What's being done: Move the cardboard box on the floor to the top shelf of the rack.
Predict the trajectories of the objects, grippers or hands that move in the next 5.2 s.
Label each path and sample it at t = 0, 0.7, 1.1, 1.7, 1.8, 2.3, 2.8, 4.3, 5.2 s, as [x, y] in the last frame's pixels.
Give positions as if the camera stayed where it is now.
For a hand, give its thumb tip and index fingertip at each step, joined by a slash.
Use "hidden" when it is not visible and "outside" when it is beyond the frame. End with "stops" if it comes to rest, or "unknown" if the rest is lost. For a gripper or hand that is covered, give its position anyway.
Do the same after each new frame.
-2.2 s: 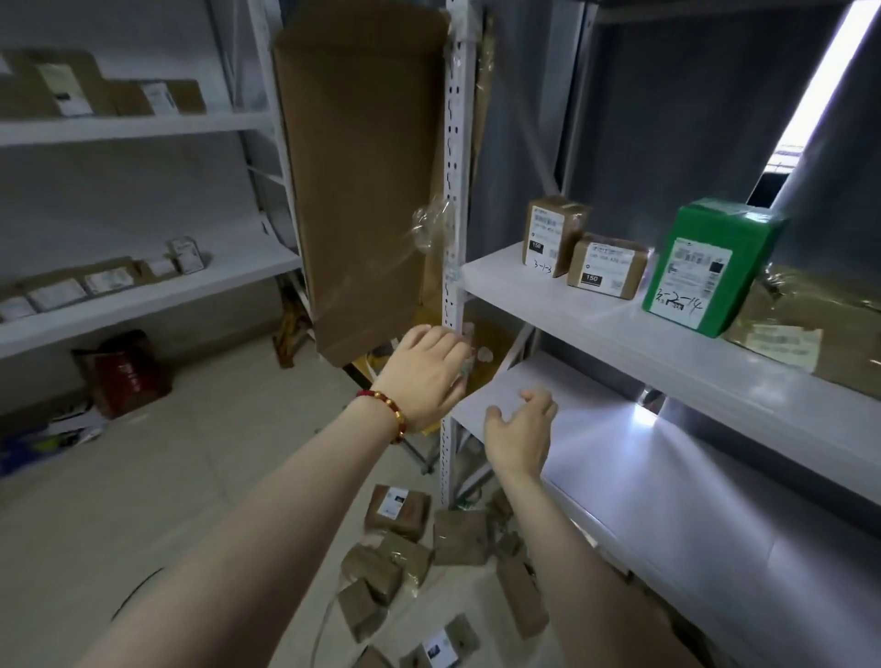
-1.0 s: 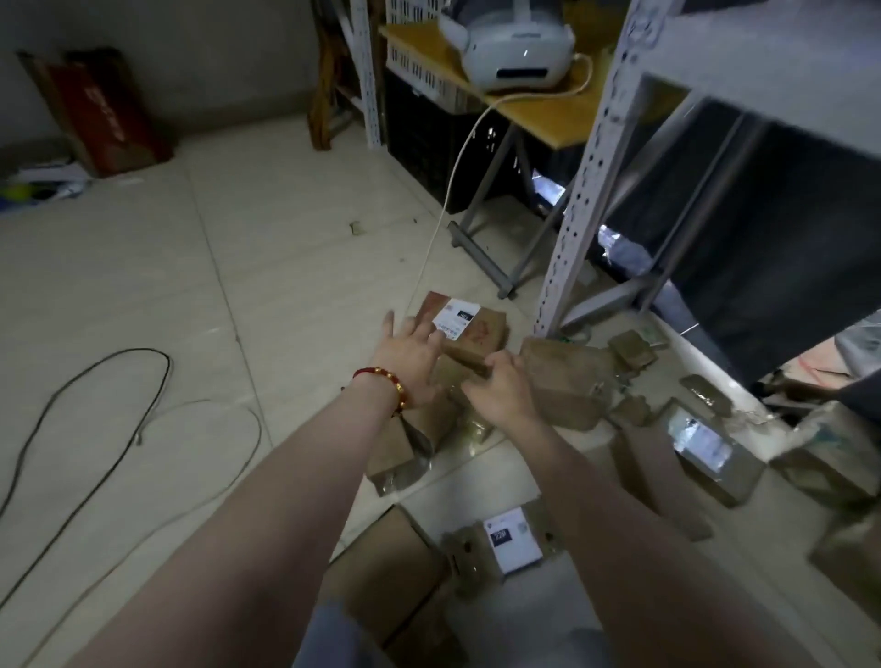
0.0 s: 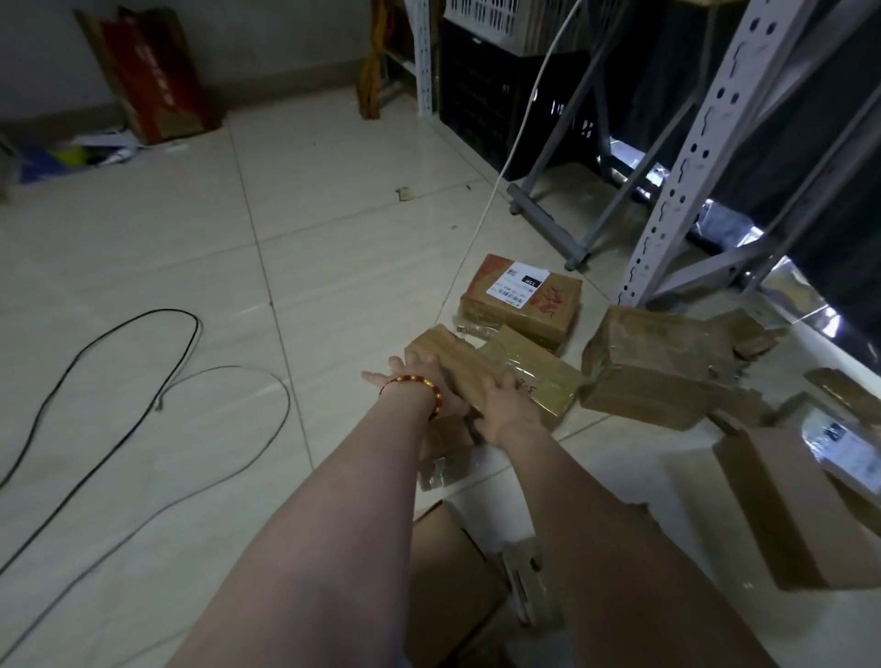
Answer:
flat cardboard box with 15H label: [453, 366] [470, 350] [526, 306] outside outside hidden hidden hidden hidden
left hand: [466, 408]/[431, 364] [490, 360]/[444, 358] [499, 284]/[502, 304] [600, 34]/[591, 94] outside unknown
right hand: [476, 419]/[486, 371] [474, 369]/[518, 371] [565, 347]/[555, 352] [780, 39]/[773, 46] outside unknown

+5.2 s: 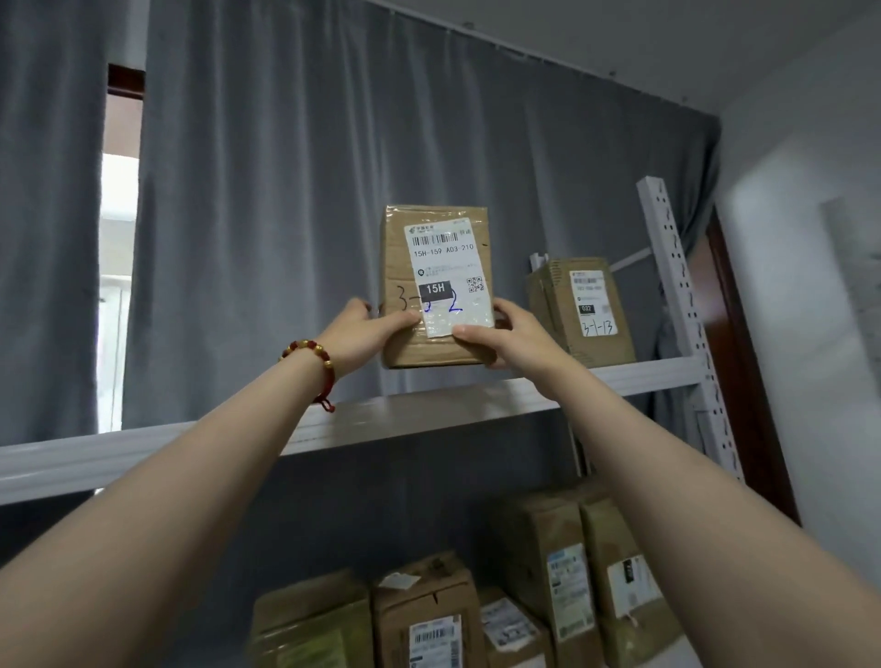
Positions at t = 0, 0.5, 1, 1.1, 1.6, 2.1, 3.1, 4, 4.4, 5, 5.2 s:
flat cardboard box with 15H label: [438, 287] [490, 302] [524, 316] [523, 316] [522, 323] [524, 324] [524, 324] [526, 327] [526, 327] hidden hidden
left hand: [424, 307]/[376, 306] [482, 329]/[446, 329] [528, 338]/[497, 341] [529, 338]/[499, 342] [522, 352]/[508, 354] [519, 358]/[497, 338] [524, 365]/[509, 359] [553, 382]/[536, 364] [583, 546]/[564, 507] outside outside
right hand: [454, 329]/[469, 304] [516, 337]/[522, 318] [552, 343]/[553, 331] [554, 343]/[552, 335] [561, 348]/[567, 338] [564, 348]/[570, 335] [564, 350]/[572, 342] [579, 395]/[587, 380] [606, 597]/[610, 573] outside outside

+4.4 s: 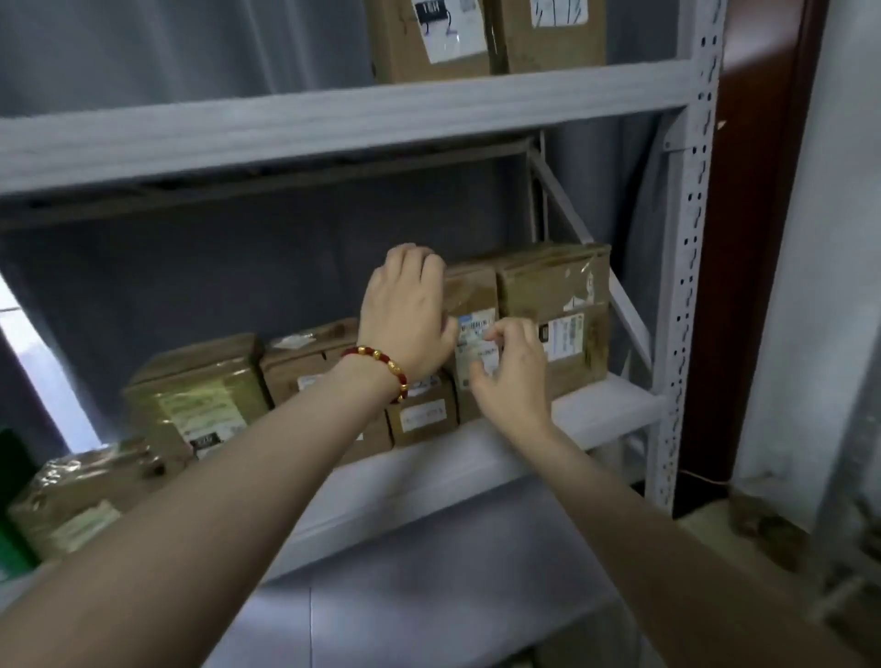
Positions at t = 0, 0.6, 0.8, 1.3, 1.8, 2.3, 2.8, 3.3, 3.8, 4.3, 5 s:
cardboard box with 010 label and yellow sticker: hidden [512, 666] [512, 666] [512, 666] [512, 666] [512, 666] [512, 666] [515, 667] [514, 666] outside outside
left hand: [450, 312]/[437, 270] [526, 620]/[529, 589] [550, 655]/[550, 628] outside outside outside outside outside/[504, 667] outside/[499, 661] outside outside
right hand: [477, 360]/[486, 339] [576, 648]/[583, 625] [596, 666]/[605, 654] outside outside outside outside outside outside outside outside

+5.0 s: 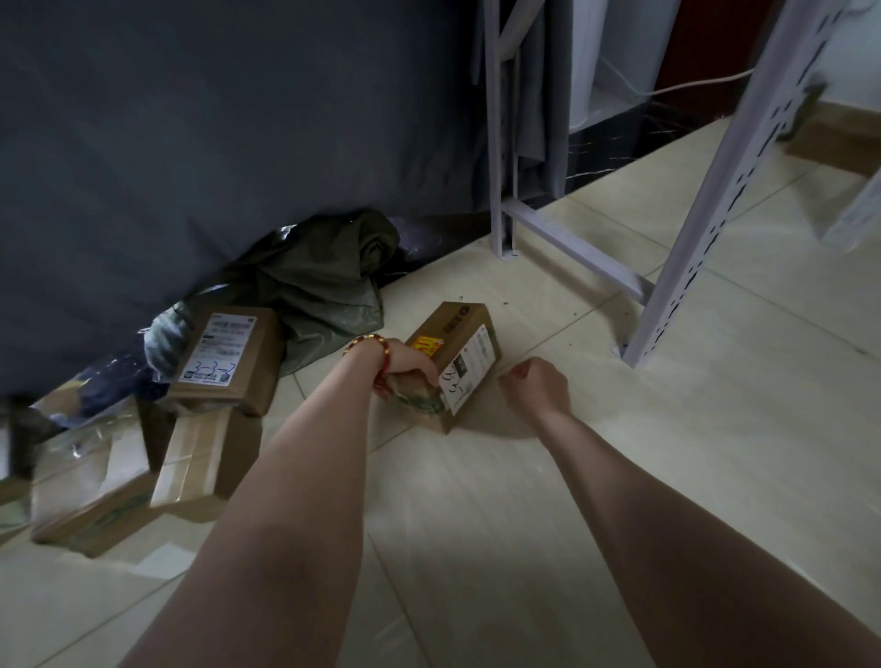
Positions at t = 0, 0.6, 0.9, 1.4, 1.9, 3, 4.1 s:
cardboard box with 010 label and yellow sticker: [446, 364] [533, 338] [578, 337] outside hidden hidden hidden
left hand: [444, 383]/[416, 370] [482, 356]/[485, 357] [548, 369]/[550, 359] outside/[861, 325] unknown
right hand: [509, 374]/[509, 386] [540, 330]/[549, 353] [594, 319]/[589, 332] outside unknown

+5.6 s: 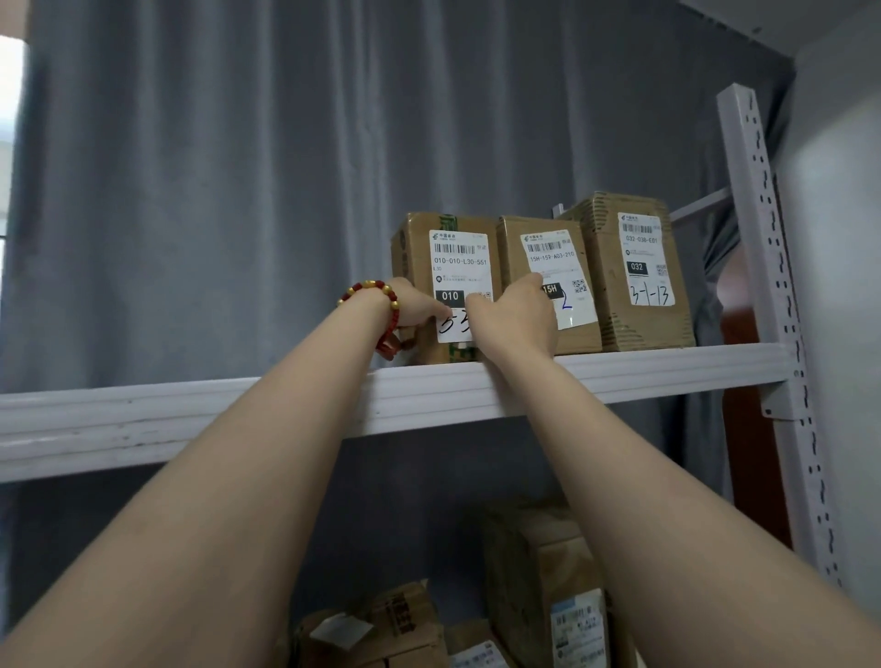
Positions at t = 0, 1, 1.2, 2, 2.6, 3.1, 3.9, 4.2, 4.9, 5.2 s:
cardboard box with 010 label and yellow sticker: [447, 289] [463, 277] [463, 277] hidden hidden hidden hidden hidden hidden hidden
left hand: [455, 309]/[423, 315] [460, 275]/[424, 238] [458, 285]/[424, 240] unknown
right hand: [475, 294]/[514, 286] [476, 287]/[479, 297] [470, 309]/[472, 318] unknown

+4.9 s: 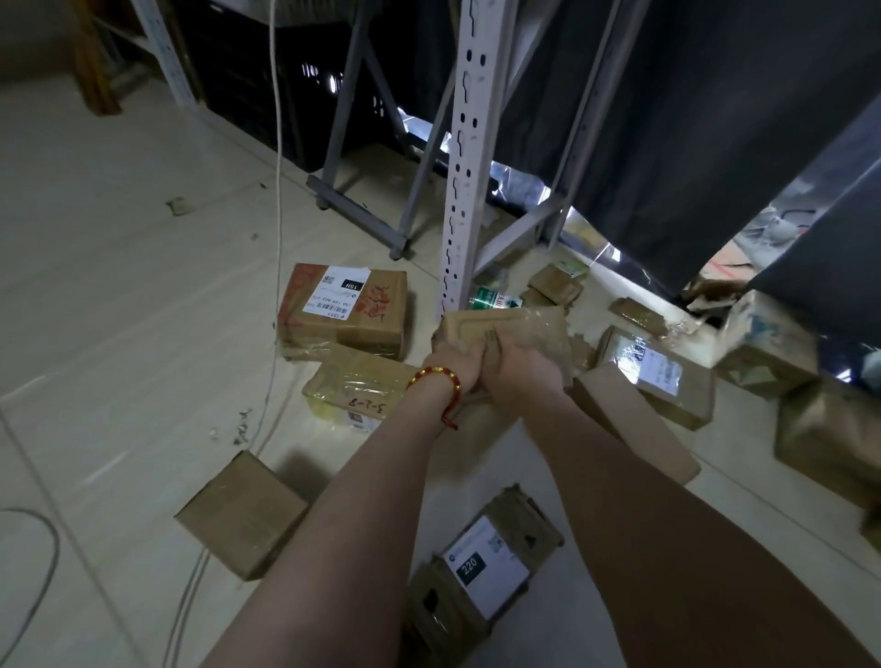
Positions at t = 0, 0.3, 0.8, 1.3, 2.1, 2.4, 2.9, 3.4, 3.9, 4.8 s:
bulky taped cardboard box: [504, 351] [500, 359] [517, 378] [526, 397] [523, 296] [409, 95] hidden hidden hidden hidden
left hand: [487, 329]/[459, 349] [462, 313]/[453, 372] [480, 330]/[460, 360] [483, 371]/[487, 398] [499, 218]/[455, 257] outside unknown
right hand: [485, 341]/[500, 342] [497, 364]/[505, 370] [489, 349]/[547, 351] [482, 385]/[569, 350] [501, 268]/[610, 271] outside unknown

